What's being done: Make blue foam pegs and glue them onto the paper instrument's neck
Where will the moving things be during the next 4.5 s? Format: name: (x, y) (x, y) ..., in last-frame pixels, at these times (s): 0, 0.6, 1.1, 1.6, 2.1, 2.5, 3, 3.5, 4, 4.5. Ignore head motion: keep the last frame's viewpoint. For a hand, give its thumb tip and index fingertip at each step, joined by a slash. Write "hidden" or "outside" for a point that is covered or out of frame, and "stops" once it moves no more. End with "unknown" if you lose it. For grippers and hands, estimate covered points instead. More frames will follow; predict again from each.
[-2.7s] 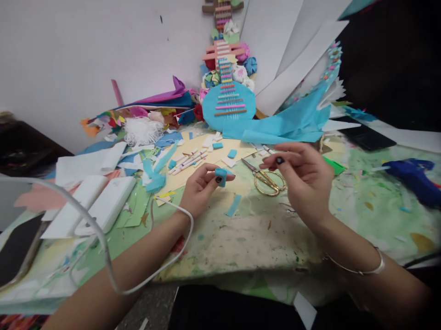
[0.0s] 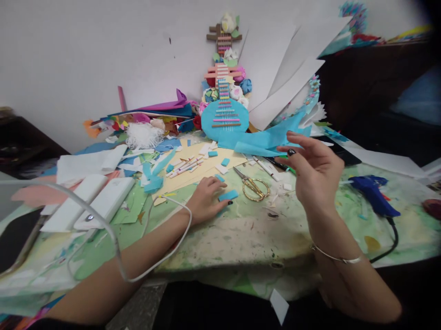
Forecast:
blue paper-wrapped foam peg: (228, 195) (224, 191) (225, 159) (234, 178) (234, 182) (235, 182) (237, 179) (233, 178) stops
left hand: (228, 198)/(228, 188) (226, 195)/(225, 191) (228, 161)/(224, 158) (238, 183)/(231, 180) (235, 185)/(230, 183) (235, 185)/(230, 184) (233, 184)/(233, 183) (234, 178)/(224, 168) (238, 185)/(233, 175) (238, 183)/(234, 182)

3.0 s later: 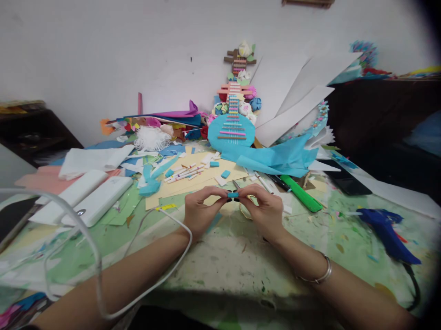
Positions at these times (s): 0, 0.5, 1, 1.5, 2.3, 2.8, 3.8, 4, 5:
gold-handled scissors: (243, 200) (243, 200) (243, 200) (243, 200) (246, 199) (250, 199) (253, 192) (254, 193) (244, 200)
left hand: (228, 198)/(228, 198) (230, 193)/(222, 181) (233, 201)/(231, 189) (233, 199)/(230, 196) (231, 193)/(229, 190) (233, 195)/(233, 193) (231, 193)/(228, 189) stops
right hand: (241, 196)/(239, 198) (242, 188)/(238, 188) (238, 195)/(238, 191) (244, 189)/(238, 191) (250, 205)/(255, 207) (252, 203)/(253, 196) (240, 197)/(249, 195) (240, 196)/(249, 194) (234, 218)/(244, 204)

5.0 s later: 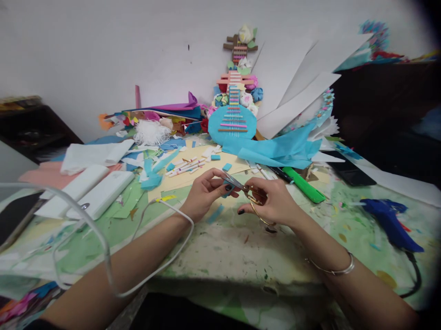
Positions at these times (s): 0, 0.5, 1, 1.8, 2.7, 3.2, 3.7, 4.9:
left hand: (233, 186)/(227, 181) (232, 185)/(226, 181) (231, 185)/(226, 181) (231, 186)/(225, 182) (233, 189)/(228, 186) (237, 195)/(235, 184) (233, 189)/(229, 185) (232, 188)/(229, 188)
right hand: (237, 209)/(246, 196) (237, 207)/(247, 196) (238, 207)/(248, 197) (235, 207)/(248, 200) (236, 208)/(247, 201) (238, 196)/(250, 195) (234, 203)/(250, 202) (234, 204)/(245, 200)

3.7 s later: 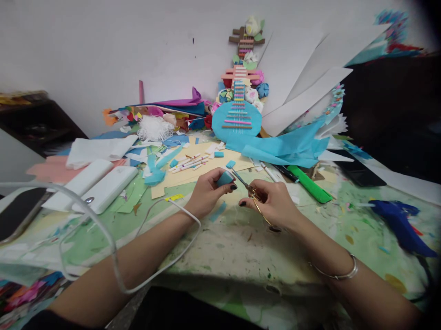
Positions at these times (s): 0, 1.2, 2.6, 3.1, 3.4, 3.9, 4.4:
blue paper-wrapped foam peg: (225, 180) (224, 180) (225, 181) (225, 181) (224, 180) (218, 174) (218, 182)
left hand: (237, 186)/(233, 182) (236, 186)/(233, 185) (236, 189)/(235, 188) (239, 189)/(235, 189) (238, 188)/(232, 189) (228, 178)/(229, 180) (233, 191)/(230, 191)
right hand: (238, 200)/(254, 201) (238, 202)/(249, 199) (237, 204)/(249, 199) (239, 205)/(252, 202) (241, 200)/(256, 202) (239, 202)/(250, 194) (251, 193)/(251, 189)

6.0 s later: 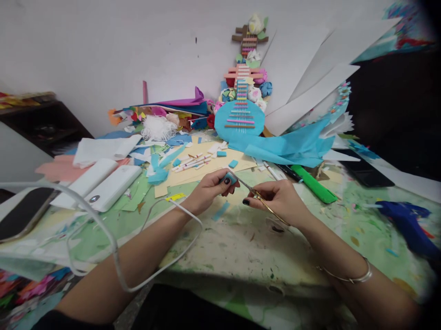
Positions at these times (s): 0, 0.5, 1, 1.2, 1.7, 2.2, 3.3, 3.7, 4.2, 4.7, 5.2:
left hand: (236, 181)/(237, 187) (236, 180)/(237, 187) (236, 179)/(236, 184) (241, 187)/(232, 182) (237, 179)/(243, 183) (237, 184)/(244, 181) (238, 184)/(238, 182) (239, 186)/(237, 183) (238, 186)/(236, 185) (238, 186)/(237, 185) (243, 191)/(237, 186)
right hand: (245, 200)/(256, 207) (245, 200)/(263, 209) (245, 197)/(256, 206) (248, 190)/(256, 198) (244, 199)/(255, 198) (241, 198)/(254, 200) (242, 200)/(254, 196) (242, 201)/(253, 197) (243, 199)/(254, 199) (244, 200)/(257, 199) (247, 195)/(263, 197)

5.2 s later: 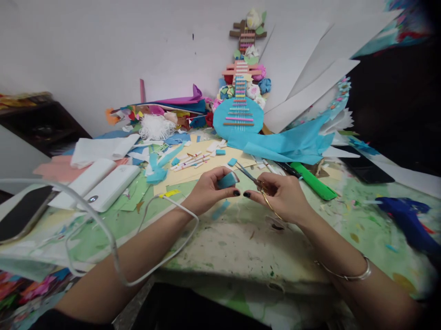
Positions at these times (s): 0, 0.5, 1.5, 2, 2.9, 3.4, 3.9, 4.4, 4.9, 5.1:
blue paper-wrapped foam peg: (227, 181) (227, 186) (225, 185) (236, 185) (244, 200) (249, 202) (250, 203) (243, 182) (245, 176) (246, 178)
left hand: (242, 189)/(236, 184) (241, 194)/(243, 186) (230, 189)/(231, 181) (241, 193)/(239, 186) (243, 206)/(238, 202) (244, 208)/(241, 207) (245, 208)/(244, 207) (244, 186)/(238, 182) (244, 181)/(237, 181) (243, 181)/(239, 185)
right hand: (246, 193)/(262, 195) (244, 199)/(256, 196) (264, 185)/(261, 175) (240, 190)/(239, 184) (255, 210)/(247, 202) (272, 204)/(264, 202) (287, 208)/(277, 199) (300, 163)/(280, 155) (251, 181)/(247, 176) (252, 180)/(249, 178)

